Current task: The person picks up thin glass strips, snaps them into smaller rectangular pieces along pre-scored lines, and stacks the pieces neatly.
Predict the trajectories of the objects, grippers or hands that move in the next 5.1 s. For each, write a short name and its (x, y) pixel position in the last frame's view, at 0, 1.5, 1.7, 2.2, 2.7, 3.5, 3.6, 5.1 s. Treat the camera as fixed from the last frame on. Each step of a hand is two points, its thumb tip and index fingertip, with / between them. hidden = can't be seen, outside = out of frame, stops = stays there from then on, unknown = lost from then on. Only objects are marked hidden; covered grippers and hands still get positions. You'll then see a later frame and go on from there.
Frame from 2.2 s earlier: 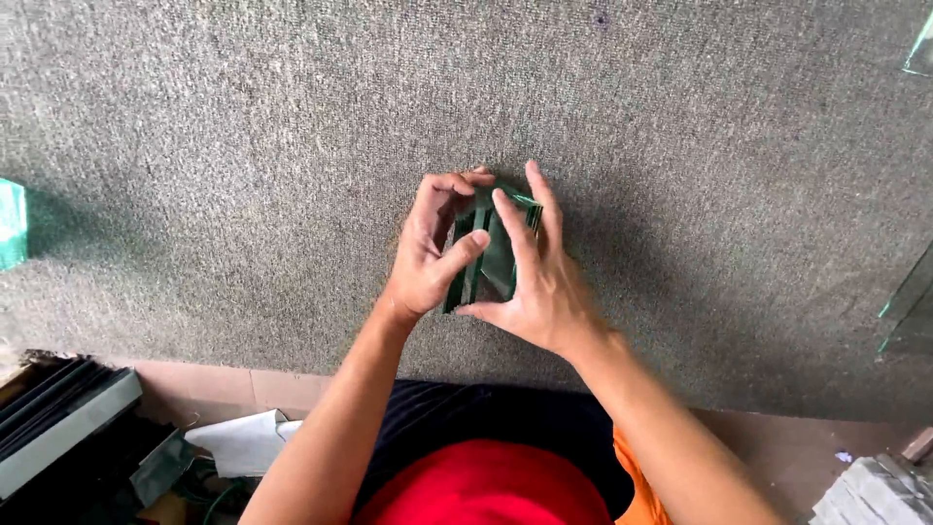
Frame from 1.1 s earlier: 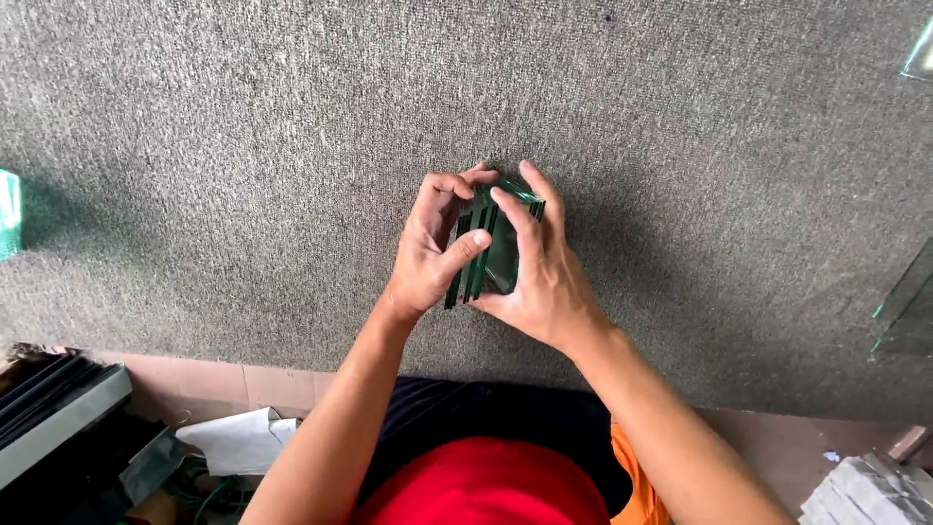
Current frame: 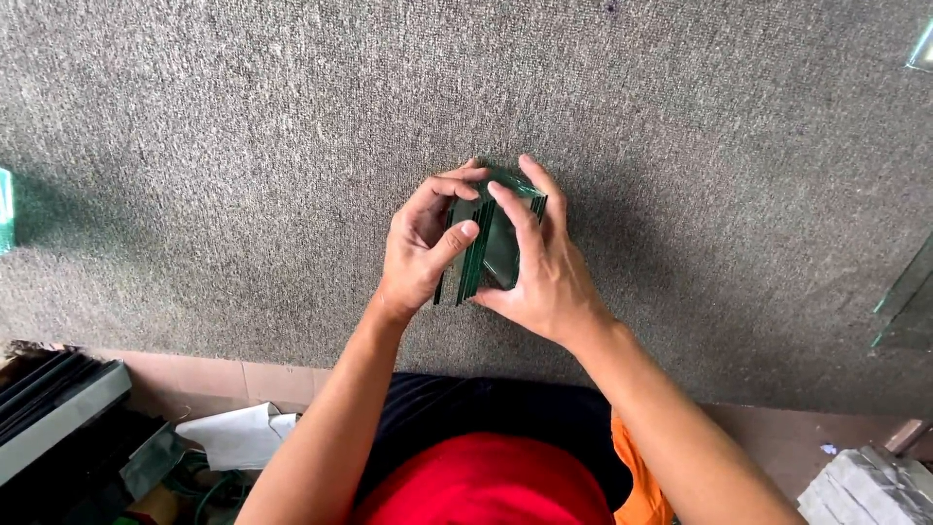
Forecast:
stack of hexagonal glass pieces: (504, 236) (502, 237) (495, 238) (484, 235) (482, 232) (474, 241) (473, 240) (367, 328)
stack of rectangular glass pieces: (453, 257) (454, 257) (453, 257) (440, 254) (441, 254) (442, 258) (441, 257) (334, 336)
left hand: (481, 221)/(477, 199) (474, 222)/(476, 201) (472, 220)/(474, 200) (457, 216)/(463, 198) (458, 216)/(465, 197) (458, 217)/(463, 198) (459, 220)/(465, 193) (343, 307)/(350, 280)
right hand: (465, 291)/(493, 185) (454, 299)/(512, 179) (451, 298)/(507, 181) (444, 301)/(496, 177) (446, 299)/(500, 171) (469, 291)/(511, 169) (472, 288)/(510, 167) (370, 375)/(389, 267)

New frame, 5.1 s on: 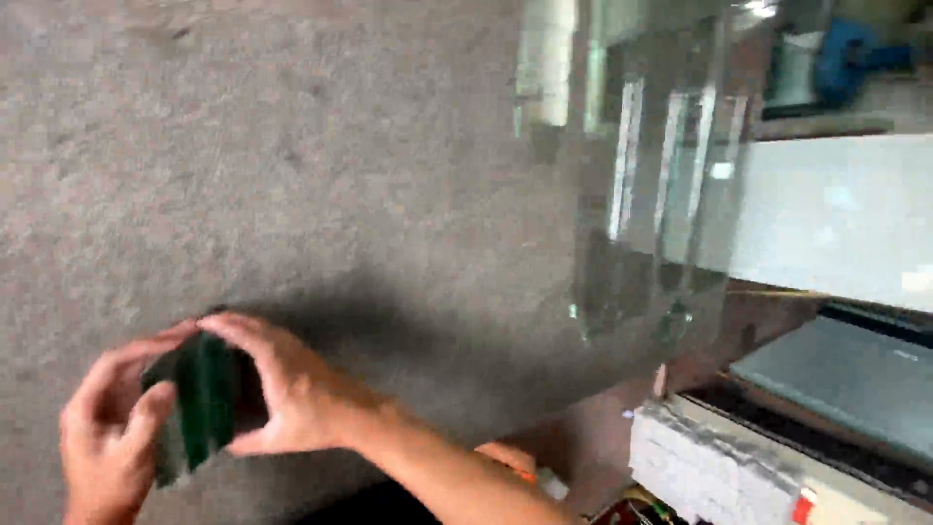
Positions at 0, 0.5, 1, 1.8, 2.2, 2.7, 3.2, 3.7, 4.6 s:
stack of hexagonal glass pieces: (213, 394) (258, 309) (221, 307) (210, 312) (202, 311) (203, 311) (210, 312) (221, 306) (304, 304)
stack of rectangular glass pieces: (169, 416) (291, 310) (310, 296) (313, 300) (312, 299) (311, 299) (312, 299) (315, 298) (290, 289)
left hand: (177, 378)/(182, 345) (267, 283)/(271, 253) (284, 271)/(288, 241) (286, 270)/(289, 241) (286, 269)/(292, 244) (284, 269)/(292, 244) (285, 269)/(293, 244) (292, 269)/(295, 244) (284, 269)/(269, 263)
right hand: (230, 445)/(220, 319) (311, 351)/(283, 221) (324, 333)/(322, 212) (334, 333)/(323, 217) (329, 332)/(318, 220) (324, 332)/(317, 217) (320, 334)/(323, 216) (325, 334)/(321, 215) (365, 302)/(389, 204)

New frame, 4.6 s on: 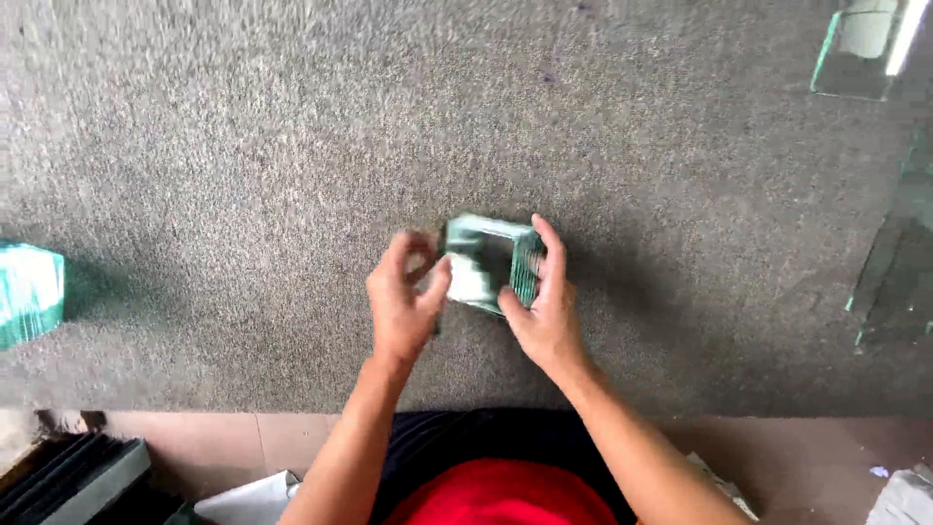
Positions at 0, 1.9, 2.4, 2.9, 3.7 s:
stack of hexagonal glass pieces: (493, 265) outside stops
stack of rectangular glass pieces: (434, 280) (525, 320) stops
long clear glass strip: hidden (675, 70) (675, 70) (675, 70) (670, 218)
right hand: (503, 293)/(536, 212) (866, 266)/(912, 241) (687, 252)/(746, 200) (698, 219)/(748, 176) (713, 367)/(775, 336)

